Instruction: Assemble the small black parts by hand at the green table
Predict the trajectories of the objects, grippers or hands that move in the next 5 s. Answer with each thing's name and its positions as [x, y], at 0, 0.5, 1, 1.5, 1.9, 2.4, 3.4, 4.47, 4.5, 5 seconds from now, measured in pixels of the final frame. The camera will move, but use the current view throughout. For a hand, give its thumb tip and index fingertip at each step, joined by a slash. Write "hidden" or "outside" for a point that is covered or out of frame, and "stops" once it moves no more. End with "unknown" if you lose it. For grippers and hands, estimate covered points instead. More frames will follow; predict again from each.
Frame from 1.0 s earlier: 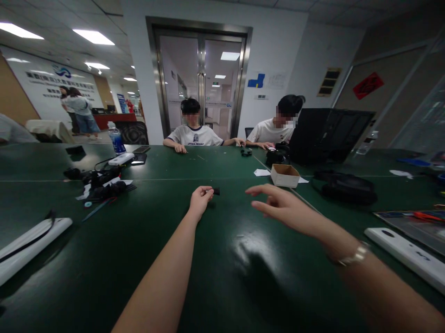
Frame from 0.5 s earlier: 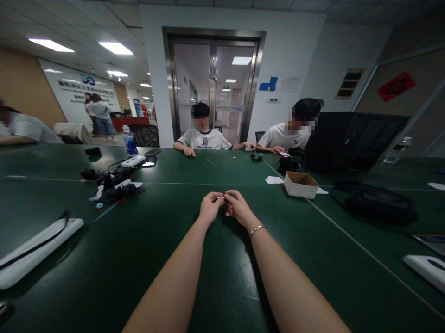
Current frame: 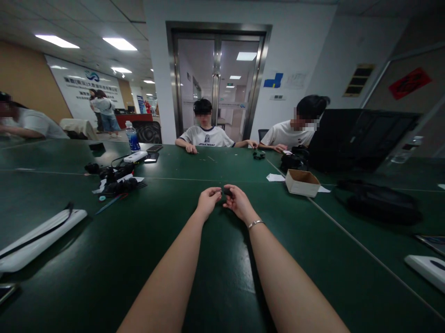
left hand: [222, 192]/[221, 189] [223, 193]/[222, 191] [221, 193]/[222, 190] [220, 192]/[220, 190] [221, 191]/[220, 191] [219, 191]/[220, 193] [218, 188]/[218, 197] [218, 186]/[218, 198] [219, 186]/[218, 197] [222, 188]/[221, 190]
right hand: [229, 189]/[225, 186] [229, 188]/[224, 183] [229, 188]/[230, 187] [226, 190]/[227, 186] [226, 192]/[227, 186] [227, 192]/[227, 187] [226, 192]/[226, 187] [225, 186]/[228, 191] [225, 185]/[228, 191] [226, 183]/[232, 192]

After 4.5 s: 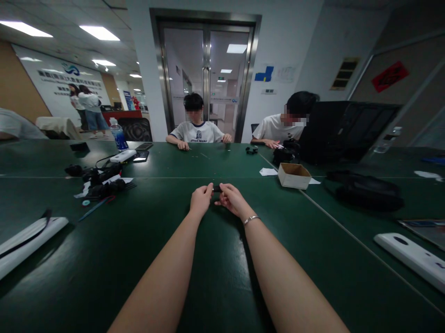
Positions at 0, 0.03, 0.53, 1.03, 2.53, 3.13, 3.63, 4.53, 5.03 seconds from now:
left hand: [212, 184]/[212, 195] [212, 184]/[212, 195] [216, 186]/[215, 187] [215, 188]/[214, 182] [213, 187]/[214, 186] stops

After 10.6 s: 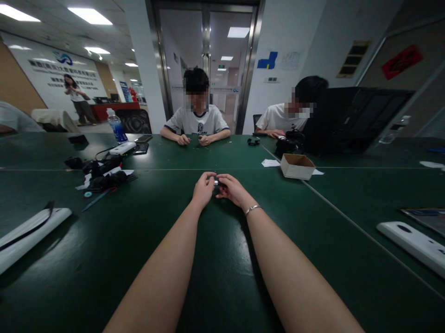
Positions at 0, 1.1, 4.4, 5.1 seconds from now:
small black plastic part: [217, 182] [215, 177] [226, 185] [225, 187]
right hand: [219, 179]/[218, 177] [214, 183]/[214, 178] [220, 195]/[223, 185] [221, 191]/[218, 186]

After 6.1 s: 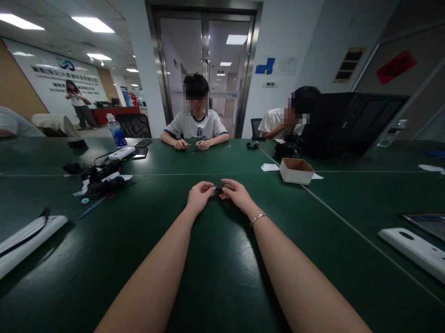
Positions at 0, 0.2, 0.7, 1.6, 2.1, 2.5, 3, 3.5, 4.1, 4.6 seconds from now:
right hand: [222, 189]/[220, 181] [222, 189]/[220, 183] [222, 190]/[221, 182] [222, 190]/[220, 183] [222, 190]/[220, 183] [221, 190]/[220, 182] [220, 191]/[220, 182] [222, 183]/[222, 185] [221, 185]/[222, 189] [220, 186]/[221, 189]

